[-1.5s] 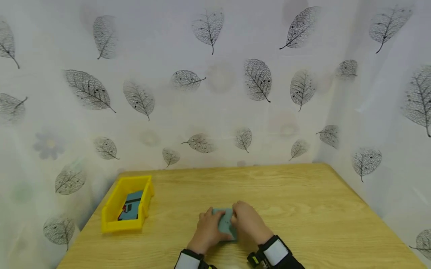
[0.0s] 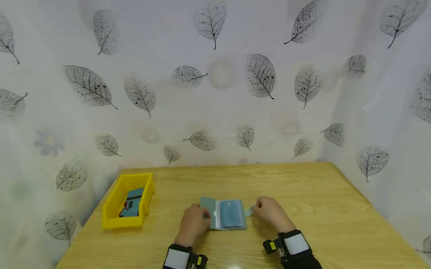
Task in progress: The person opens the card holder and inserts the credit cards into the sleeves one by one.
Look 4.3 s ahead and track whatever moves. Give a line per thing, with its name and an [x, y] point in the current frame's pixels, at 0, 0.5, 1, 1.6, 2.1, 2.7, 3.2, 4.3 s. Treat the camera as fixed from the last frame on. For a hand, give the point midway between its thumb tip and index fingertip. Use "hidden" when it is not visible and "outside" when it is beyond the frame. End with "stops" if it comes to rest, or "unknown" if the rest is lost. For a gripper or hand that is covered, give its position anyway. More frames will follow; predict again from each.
green card holder: [224, 214] [229, 215] [220, 222] [218, 222] [217, 218] stops
left hand: [209, 220] [220, 212] [231, 219] [227, 211] [211, 217] [225, 209] [220, 205] [221, 201]
right hand: [256, 211] [244, 210] [236, 218] [239, 219] [239, 224] stops

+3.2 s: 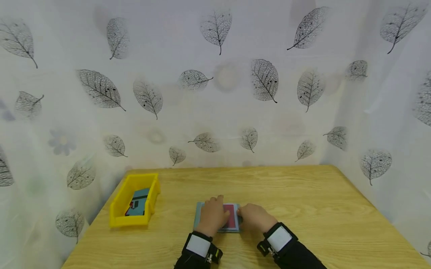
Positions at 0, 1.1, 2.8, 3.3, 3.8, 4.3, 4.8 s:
left hand: [223, 205] [225, 201] [143, 187] unknown

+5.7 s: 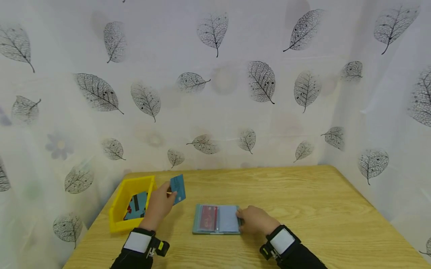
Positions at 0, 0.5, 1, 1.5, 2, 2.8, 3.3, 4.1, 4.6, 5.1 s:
teal credit card: [177, 189] [200, 210] [212, 217] [214, 217] [216, 216] [223, 214] [229, 215] [236, 210] [233, 209] [233, 214]
left hand: [174, 190] [196, 203] [209, 211] [211, 211] [214, 209] [217, 208] [224, 211] [235, 214] [235, 215] [215, 215]

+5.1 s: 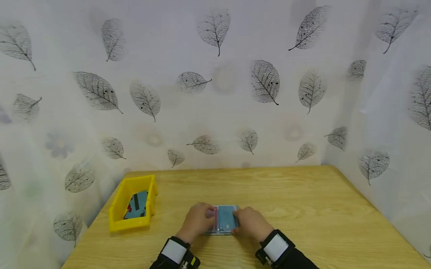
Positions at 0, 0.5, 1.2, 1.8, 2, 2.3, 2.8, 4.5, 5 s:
green card holder: [218, 220] [225, 222] [233, 223] [232, 226] [232, 227] [233, 228] [232, 224] [235, 227] [236, 227]
teal credit card: [226, 219] [226, 219] [226, 219] [231, 236] [230, 236] hidden hidden hidden hidden
left hand: [215, 217] [216, 225] [224, 226] [222, 229] [222, 229] [222, 229] [223, 228] [141, 213] [141, 214]
right hand: [232, 224] [244, 231] [245, 217] [242, 220] [240, 216] [230, 216] [224, 231] [229, 239] [230, 242]

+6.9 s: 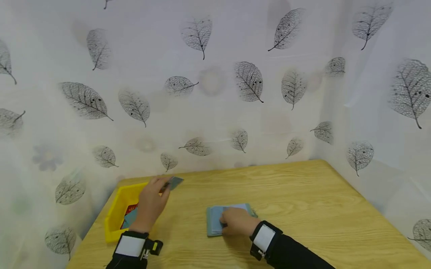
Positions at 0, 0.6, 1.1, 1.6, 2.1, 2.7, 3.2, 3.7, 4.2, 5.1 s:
teal credit card: [172, 184] [230, 212] [237, 218] [237, 217] [238, 217] [238, 217] [234, 217] [227, 219] [223, 218] [221, 220]
left hand: [171, 183] [222, 203] [220, 225] stops
right hand: [225, 231] [230, 210] [241, 212] [240, 209] [241, 209] [241, 211] [237, 212] [229, 213] [228, 212] [225, 214]

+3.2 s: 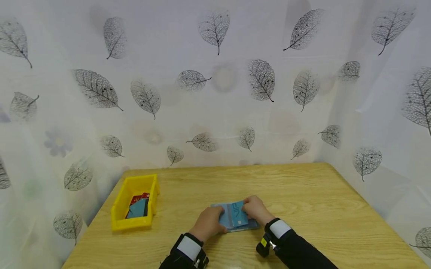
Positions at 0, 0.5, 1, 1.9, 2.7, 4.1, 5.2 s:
teal credit card: [238, 214] [232, 215] [228, 214] [227, 216] stops
left hand: [225, 223] [225, 223] [225, 223] [225, 222] [226, 224] [205, 203] [143, 207]
right hand: [243, 209] [235, 210] [234, 209] [231, 210] [227, 210] [243, 214] [242, 215]

